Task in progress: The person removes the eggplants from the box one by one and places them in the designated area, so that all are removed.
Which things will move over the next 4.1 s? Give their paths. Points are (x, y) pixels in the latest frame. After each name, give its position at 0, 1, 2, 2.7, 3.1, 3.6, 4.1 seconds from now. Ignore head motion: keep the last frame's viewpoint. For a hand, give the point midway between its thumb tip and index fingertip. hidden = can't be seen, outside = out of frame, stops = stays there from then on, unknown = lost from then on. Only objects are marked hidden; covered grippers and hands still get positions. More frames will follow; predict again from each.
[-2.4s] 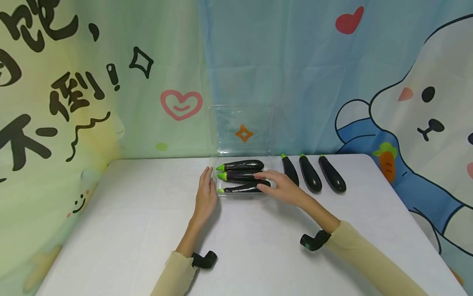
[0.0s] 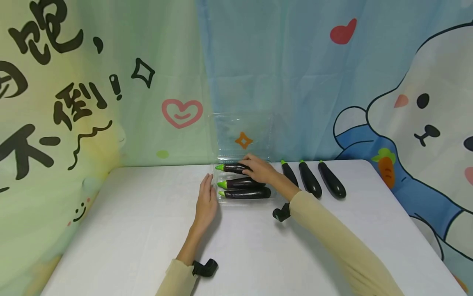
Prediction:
dark purple eggplant with green stem: (241, 169) (252, 179) (260, 183) (265, 191) (271, 194) (282, 195) (290, 196)
right hand: (246, 167) (260, 179) (268, 184) (272, 191) (276, 194) (286, 194) (292, 194)

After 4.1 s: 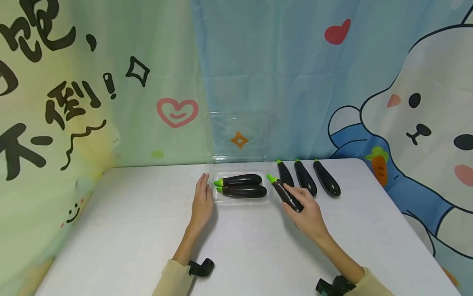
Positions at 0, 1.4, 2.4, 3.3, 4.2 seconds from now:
dark purple eggplant with green stem: (286, 195) (301, 218) (298, 224) (297, 224) (295, 226)
right hand: (288, 192) (302, 202) (300, 210) (297, 210) (296, 210)

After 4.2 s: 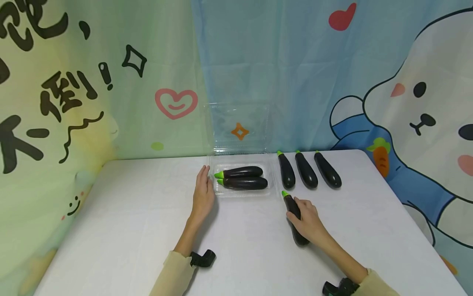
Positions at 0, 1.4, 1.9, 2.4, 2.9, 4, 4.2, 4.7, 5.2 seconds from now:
right hand: (297, 203) (293, 201) (294, 197) (286, 190) (273, 194) (254, 181) (252, 179) (249, 177) (246, 170)

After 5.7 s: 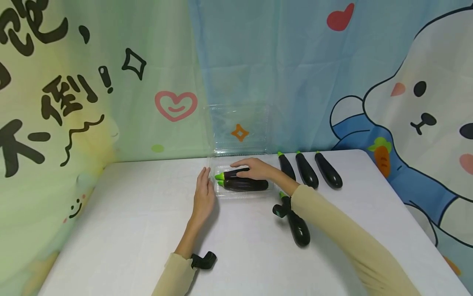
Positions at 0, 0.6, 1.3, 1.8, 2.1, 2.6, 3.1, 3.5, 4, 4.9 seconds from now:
dark purple eggplant with green stem: (239, 173) (240, 174) (240, 175) (247, 165) (254, 171) (276, 187) (303, 195) (314, 199) (314, 199) (320, 197)
right hand: (240, 170) (238, 172) (239, 171) (247, 163) (257, 170) (281, 186) (306, 194) (317, 197) (317, 196) (320, 195)

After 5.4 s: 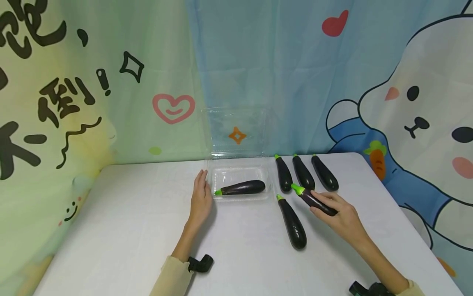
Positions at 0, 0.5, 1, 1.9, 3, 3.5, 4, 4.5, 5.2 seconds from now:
dark purple eggplant with green stem: (316, 201) (317, 202) (315, 208) (319, 211) (321, 214) (319, 215) stops

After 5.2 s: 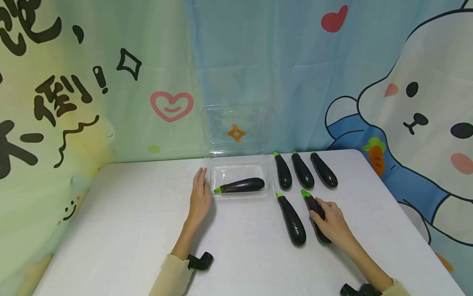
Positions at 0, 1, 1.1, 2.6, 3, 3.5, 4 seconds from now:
right hand: (317, 204) (314, 203) (314, 203) (273, 193) (266, 185) (258, 181) (251, 179)

